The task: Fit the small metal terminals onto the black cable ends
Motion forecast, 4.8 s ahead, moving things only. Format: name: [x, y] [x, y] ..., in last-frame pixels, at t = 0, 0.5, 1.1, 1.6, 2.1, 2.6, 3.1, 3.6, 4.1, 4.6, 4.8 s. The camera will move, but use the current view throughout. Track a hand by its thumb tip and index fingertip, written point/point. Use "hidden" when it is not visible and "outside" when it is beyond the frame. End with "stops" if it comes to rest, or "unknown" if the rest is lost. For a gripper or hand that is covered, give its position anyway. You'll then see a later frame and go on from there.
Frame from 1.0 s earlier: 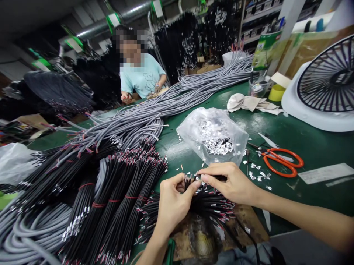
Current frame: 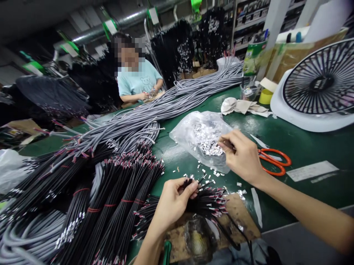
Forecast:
small dark snips: [227, 145] [208, 173] [209, 177] [210, 170] [215, 157] [207, 175] [209, 177] stops
left hand: [199, 184]/[199, 193] [194, 180]/[188, 187] [195, 180]/[191, 188] [201, 186]/[200, 193] [201, 187]/[197, 191] [194, 182]/[197, 186] [196, 183]/[193, 187] [195, 185]/[190, 188] [195, 184]/[183, 190] [199, 187]/[201, 190] [200, 188]/[192, 192]
right hand: [222, 146]/[217, 146] [198, 175]/[191, 172] [198, 177]/[191, 179] [195, 178]/[203, 183] [211, 155]/[206, 152] [197, 178]/[189, 174] [197, 177]/[192, 178] [197, 178]/[191, 177] [197, 180]/[190, 179] [197, 179]/[198, 181] [197, 181]/[201, 185]

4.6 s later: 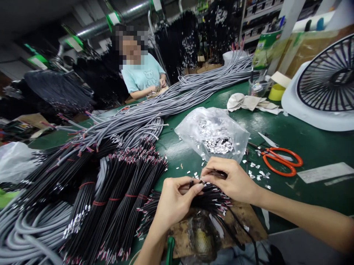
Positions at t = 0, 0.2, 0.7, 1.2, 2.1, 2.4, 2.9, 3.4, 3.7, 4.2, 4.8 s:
small dark snips: [216, 175] [215, 176] [211, 166] [212, 176] [216, 171] [214, 169] [231, 145] [218, 177] [215, 168] [220, 156] [211, 176]
left hand: [204, 185]/[205, 189] [205, 186]/[197, 190] [198, 179]/[200, 181] [200, 182]/[190, 190] [206, 186]/[204, 191] [202, 181]/[202, 193] [204, 185]/[194, 190] [201, 179]/[203, 183] [208, 190]/[204, 192] [202, 181]/[201, 177] [198, 180]/[194, 181]
right hand: [202, 177]/[203, 179] [202, 179]/[206, 183] [205, 169]/[198, 156] [201, 176]/[193, 174] [204, 178]/[210, 181] [203, 174]/[209, 181] [220, 142]/[217, 149] [206, 183]/[205, 181] [200, 180]/[208, 186] [213, 159]/[207, 147] [202, 175]/[194, 173]

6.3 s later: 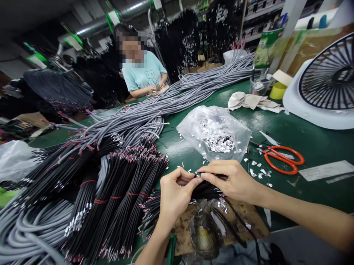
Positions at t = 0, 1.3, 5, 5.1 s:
small dark snips: [215, 176] [218, 159] [219, 181] [219, 179]
left hand: [202, 177]/[195, 181] [208, 204]/[200, 193] unknown
right hand: [204, 175]/[196, 172] [216, 160]/[209, 160] [221, 181]/[215, 180] [219, 179]/[213, 180]

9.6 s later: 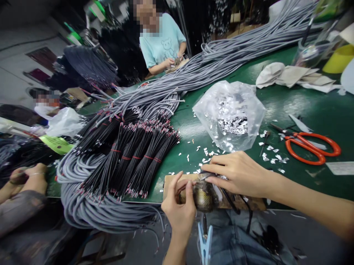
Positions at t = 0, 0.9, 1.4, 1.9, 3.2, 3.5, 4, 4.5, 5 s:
black cable bundle with silver tips: hidden hidden hidden hidden [164, 173] [165, 165] [172, 167] [170, 168] [169, 169]
small dark snips: [213, 177] [214, 180] [216, 171] [218, 169] [221, 163] [220, 154] [228, 145] [227, 148] [218, 145]
left hand: [190, 184]/[182, 172] [159, 182]/[161, 176] [111, 144]/[111, 141] [118, 146]/[117, 144] [201, 147]/[191, 142] [196, 139]/[192, 145] [210, 157]/[207, 158] [203, 150]/[197, 155] [201, 150]/[194, 157]
right hand: [209, 177]/[203, 169] [209, 177]/[201, 176] [215, 169]/[207, 167] [217, 169]/[208, 167] [230, 163]/[212, 159] [217, 154]/[209, 153] [211, 152]/[209, 146] [215, 146]/[210, 148] [220, 147]/[214, 136]

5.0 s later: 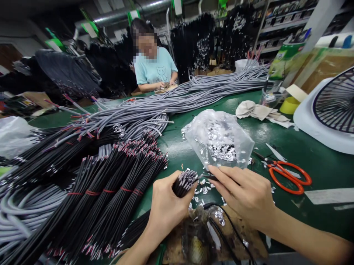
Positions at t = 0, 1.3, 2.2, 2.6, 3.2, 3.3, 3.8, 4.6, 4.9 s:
small dark snips: [213, 178] [218, 183] [216, 187] [217, 187] [215, 202] [214, 205] [217, 200] [227, 162] [220, 181]
left hand: [195, 184]/[187, 193] [196, 186]/[194, 187] [188, 184]/[187, 184] [192, 183]/[188, 184] [196, 189]/[191, 192] [196, 191]/[192, 194] [198, 198]/[194, 200] [197, 181]/[193, 184] [198, 183]/[194, 187]
right hand: [215, 180]/[208, 168] [207, 181]/[198, 176] [205, 185]/[195, 177] [206, 185]/[196, 178] [222, 189]/[209, 189] [219, 190]/[212, 194] [214, 202]/[214, 204] [224, 164]/[216, 159] [207, 182]/[203, 183]

